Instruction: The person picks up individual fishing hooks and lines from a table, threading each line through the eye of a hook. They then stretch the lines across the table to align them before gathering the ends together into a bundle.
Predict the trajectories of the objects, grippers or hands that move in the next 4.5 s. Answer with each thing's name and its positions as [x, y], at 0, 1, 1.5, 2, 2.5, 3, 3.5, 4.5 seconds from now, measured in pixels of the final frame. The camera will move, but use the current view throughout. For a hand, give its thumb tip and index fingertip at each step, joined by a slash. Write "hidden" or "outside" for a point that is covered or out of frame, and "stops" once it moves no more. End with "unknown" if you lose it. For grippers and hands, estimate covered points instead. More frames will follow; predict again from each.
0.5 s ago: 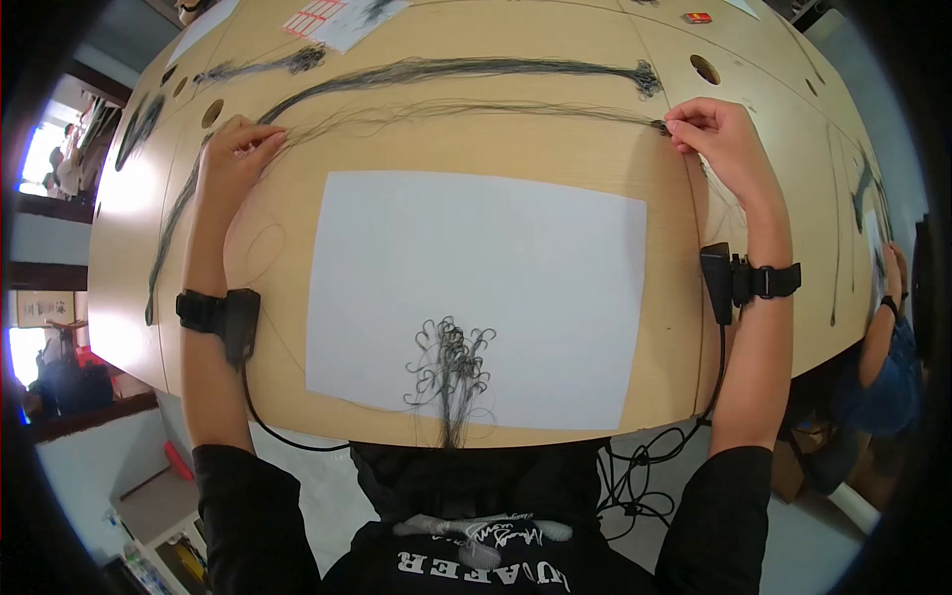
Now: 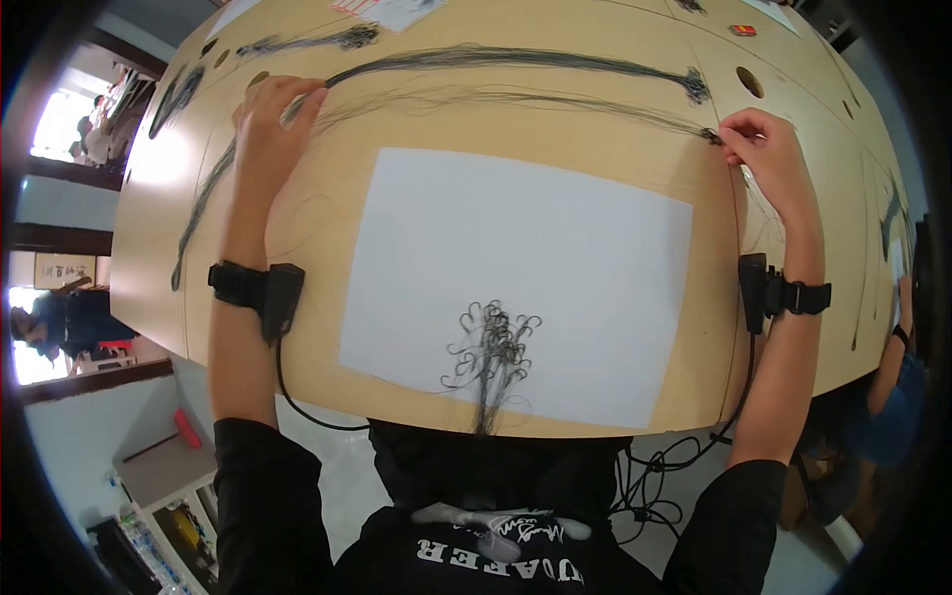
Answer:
thin bundle of fishing lines with hooks: [509, 97] [486, 94] stops
single fishing hook with line: hidden [535, 317] [541, 316] [531, 288] [533, 293] [522, 269] [528, 278] [533, 263]
single fishing hook with line: hidden hidden hidden hidden hidden [544, 322] [548, 329] [539, 269]
left hand: [319, 97]/[316, 84] [460, 277]/[479, 210] [460, 279]/[479, 210] [515, 309]/[527, 296] [520, 293]/[521, 305] [509, 275]/[510, 280] [511, 283]/[510, 289] [515, 267]/[510, 269]
right hand: [722, 131]/[722, 134] [545, 319]/[560, 304] [562, 319]/[566, 305] [545, 299]/[547, 281] [553, 322]/[550, 307] [560, 330]/[550, 312] [564, 325]/[566, 309] [545, 280]/[547, 255]

